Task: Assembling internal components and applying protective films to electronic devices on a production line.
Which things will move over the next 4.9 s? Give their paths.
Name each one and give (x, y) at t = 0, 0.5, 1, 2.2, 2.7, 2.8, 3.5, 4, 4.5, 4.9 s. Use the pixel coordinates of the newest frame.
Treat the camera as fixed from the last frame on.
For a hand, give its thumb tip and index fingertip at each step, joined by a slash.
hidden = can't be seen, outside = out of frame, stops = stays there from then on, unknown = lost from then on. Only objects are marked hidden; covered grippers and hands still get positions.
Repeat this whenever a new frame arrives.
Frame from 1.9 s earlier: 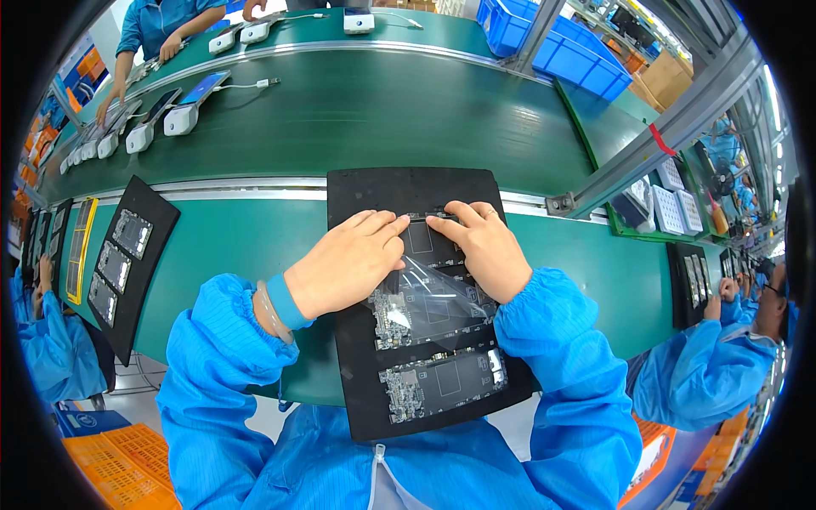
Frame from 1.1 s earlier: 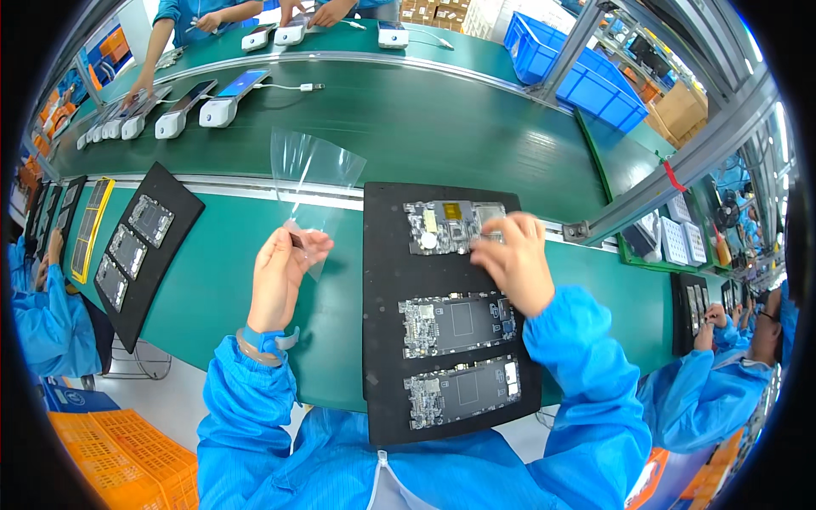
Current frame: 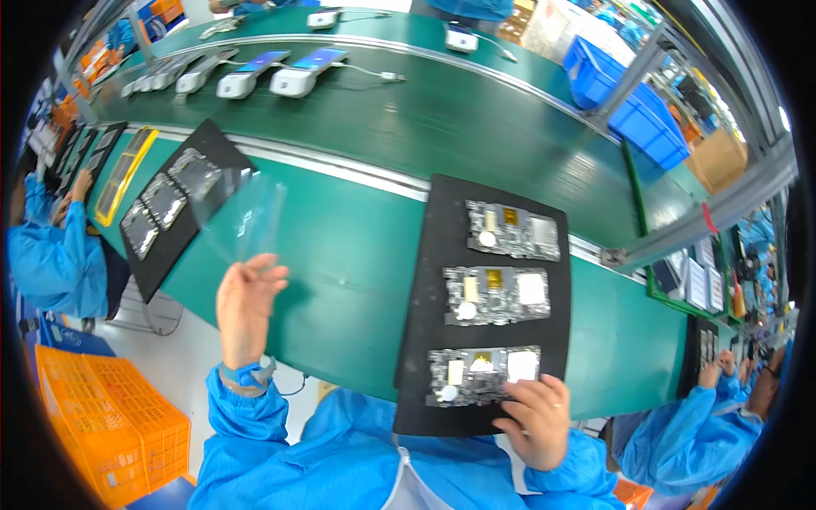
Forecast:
clear plastic film sheet: (242, 217) (144, 261) (276, 349) (405, 344) (513, 368) (511, 371) (536, 344) (513, 296) (515, 292) (507, 291)
black foam tray: (179, 204) (181, 209) (216, 261) (493, 312) (484, 309) stops
circuit board: (485, 376) (440, 409) hidden hidden hidden hidden hidden hidden hidden hidden
circuit board: (195, 172) (195, 172) (216, 207) (508, 247) (501, 251) stops
circuit board: (163, 200) (163, 200) (203, 258) (484, 312) (495, 315) stops
circuit board: (139, 229) (139, 229) (201, 315) (470, 385) (472, 396) stops
left hand: (231, 267)/(252, 269) (135, 290)/(141, 292) (259, 381)/(273, 384) (333, 334)/(350, 332) (482, 356)/(492, 344) (487, 364)/(497, 351) (489, 341)/(491, 336) (479, 263)/(485, 251) stops
right hand: (504, 419)/(512, 407) (364, 364)/(356, 348) (246, 283)/(255, 256) (562, 360)/(572, 326) (546, 372)/(554, 354) (525, 371)/(533, 348) (532, 354)/(535, 322) (527, 224)/(553, 192) stops

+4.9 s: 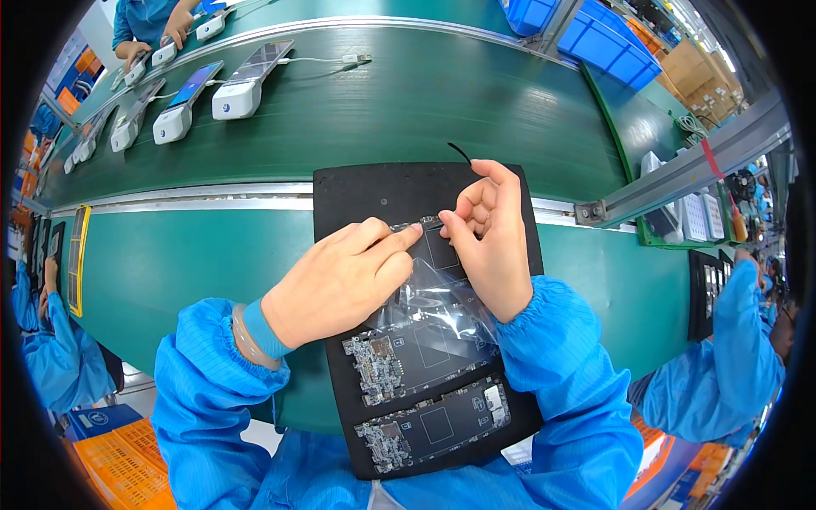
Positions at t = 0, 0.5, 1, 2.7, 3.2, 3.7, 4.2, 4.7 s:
clear plastic film sheet: (436, 312) (438, 319) (438, 318) (423, 429) (420, 435) (420, 435) (384, 486) (413, 499)
thin black adhesive strip: (459, 152) (454, 158) (440, 140) (408, 324) (405, 328) (399, 327) (412, 323) (412, 323)
thin black adhesive strip: hidden hidden hidden hidden hidden hidden (375, 454) (415, 417)
left hand: (394, 278)/(387, 270) (394, 280)/(390, 271) (397, 277)/(395, 263) (365, 387)/(351, 389) (361, 389)/(350, 391) (364, 393)/(350, 389) (378, 475)/(362, 471) (380, 489)/(367, 483)
right hand: (451, 217)/(478, 165) (456, 221)/(474, 171) (449, 223)/(465, 155) (428, 325)/(443, 326) (444, 361)/(423, 331) (470, 356)/(441, 329) (406, 490)/(393, 478) (431, 428)/(454, 425)

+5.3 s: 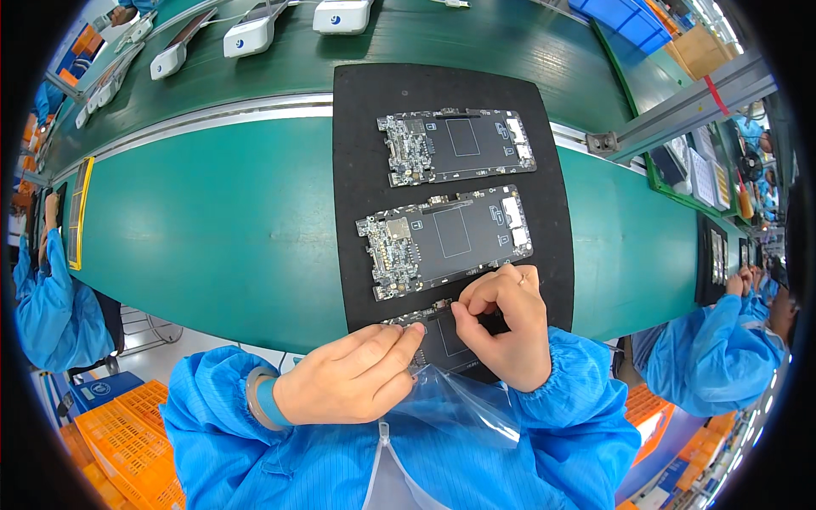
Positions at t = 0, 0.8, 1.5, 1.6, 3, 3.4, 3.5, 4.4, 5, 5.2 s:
clear plastic film sheet: (456, 405) (469, 393) (472, 389) (470, 394) (294, 117) (288, 120) (289, 120) (376, 27) (397, 96) (491, 300)
black foam tray: (453, 227) (453, 227) (453, 227) (453, 227) (453, 227) (453, 227) (453, 227) (459, 228) (512, 236) (565, 252)
circuit board: (456, 147) (456, 147) (456, 147) (456, 147) (456, 147) (456, 147) (456, 147) (469, 108) (486, 141) (521, 211)
circuit board: (446, 240) (446, 240) (446, 240) (446, 240) (449, 249) (470, 192) (470, 192) (467, 191) (530, 224) (584, 257)
circuit board: (444, 338) (444, 338) (444, 338) (444, 338) (444, 338) (435, 353) (443, 365) (455, 308) (564, 310) (627, 288)
thin black adhesive strip: (437, 312) (456, 305) (461, 299) (461, 299) hidden hidden hidden hidden hidden hidden
left hand: (408, 373)/(387, 374) (414, 366)/(390, 367) (415, 361)/(396, 361) (416, 364)/(402, 361) (275, 182)/(275, 180) (275, 183)/(275, 181) (275, 184)/(274, 181) (328, 60)/(342, 70) (332, 125)/(350, 134) (434, 265)/(434, 276)
right hand: (460, 307)/(481, 314) (486, 311)/(491, 296) (529, 287)/(513, 261) (547, 198)/(525, 164) (487, 253)/(493, 202) (473, 343)/(478, 290) (479, 363)/(490, 317) (477, 391)/(417, 386) (616, 367)/(561, 344) (679, 351)/(649, 319)

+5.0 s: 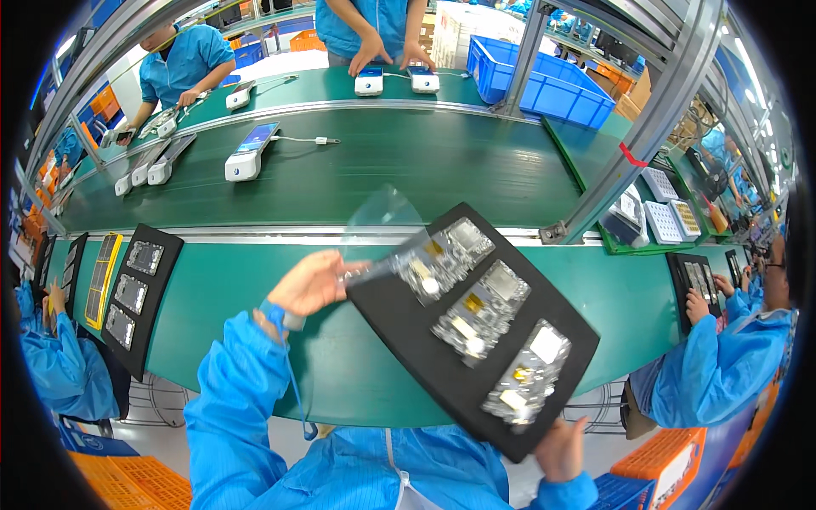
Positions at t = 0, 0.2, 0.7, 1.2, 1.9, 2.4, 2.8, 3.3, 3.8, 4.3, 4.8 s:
clear plastic film sheet: (383, 232) (461, 371) (588, 338) (619, 365) (305, 301) hidden hidden hidden hidden hidden hidden
black foam tray: (478, 325) (537, 330) (623, 310) (624, 294) stops
black foam tray: (138, 297) (138, 297) (138, 297) (138, 297) (138, 297) (138, 297) (155, 340) hidden hidden hidden (159, 228)
circuit board: (446, 259) (486, 305) (585, 286) (620, 299) stops
circuit board: (482, 312) (544, 331) (622, 304) (645, 296) stops
circuit board: (528, 374) (599, 346) (657, 319) (667, 293) stops
left hand: (339, 255)/(352, 261) (416, 350)/(417, 358) (546, 327)/(541, 342) (586, 343)/(587, 354) (272, 318)/(286, 321) (258, 143)/(256, 131) (270, 134)/(270, 128) (270, 135)/(271, 124) (293, 175)/(313, 167) (320, 187)/(331, 179) (323, 189)/(341, 176)
right hand: (596, 413)/(542, 406) (663, 382)/(627, 366) (688, 364)/(674, 346) (694, 341)/(692, 343) (529, 314)/(525, 319) (464, 316)/(458, 314) stops

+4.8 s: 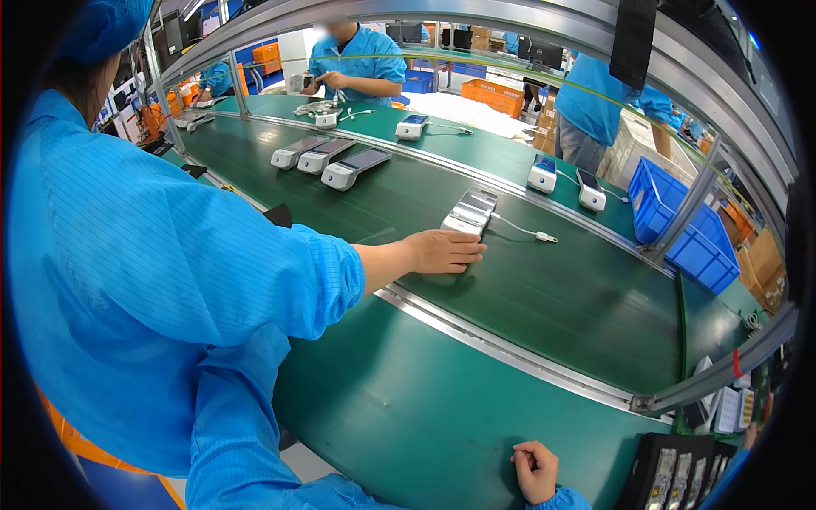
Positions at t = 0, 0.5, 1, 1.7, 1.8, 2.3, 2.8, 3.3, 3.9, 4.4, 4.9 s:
clear plastic film sheet: hidden (420, 327) (509, 488) (346, 391) (377, 398) (483, 442) (471, 493) outside (512, 482) (510, 462) (510, 463)
black foam tray: (274, 219) (348, 303) (387, 381) (504, 420) (517, 422) (465, 457) (499, 470) stops
thin black adhesive strip: hidden hidden hidden hidden hidden hidden hidden (447, 492) (534, 403) (523, 405) (526, 405)
left hand: (459, 263)/(482, 258) (405, 335)/(403, 327) outside (300, 402)/(312, 415) (326, 405)/(332, 419) (426, 448)/(425, 452) (423, 476)/(421, 485) (443, 502)/(438, 497) (484, 466)/(482, 457) (490, 439)/(486, 431) (492, 435)/(487, 429)
right hand: (525, 452)/(522, 448) (510, 403)/(505, 399) (494, 423)/(488, 414) (600, 384)/(592, 357) (608, 375)/(594, 349) (541, 384)/(514, 372) (554, 385)/(535, 379) (459, 504)/(462, 489) (550, 397)/(557, 400) (535, 404)/(544, 408) (535, 405)/(545, 409)

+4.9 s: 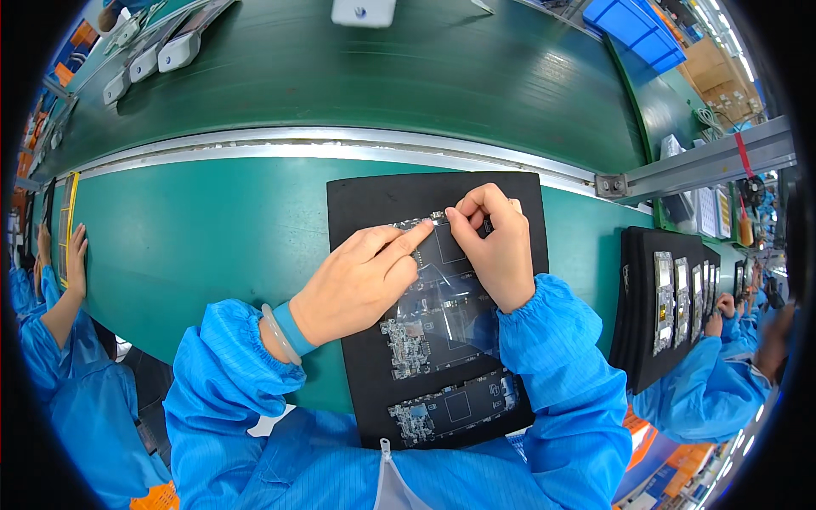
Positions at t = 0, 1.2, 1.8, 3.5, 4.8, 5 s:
clear plastic film sheet: (453, 312) hidden (455, 297) (566, 384) hidden hidden
right hand: (455, 215)/(471, 219) (460, 217)/(473, 211) (480, 239)/(457, 208) (557, 400)/(559, 397) (707, 328)/(712, 323) (692, 223)/(688, 211)

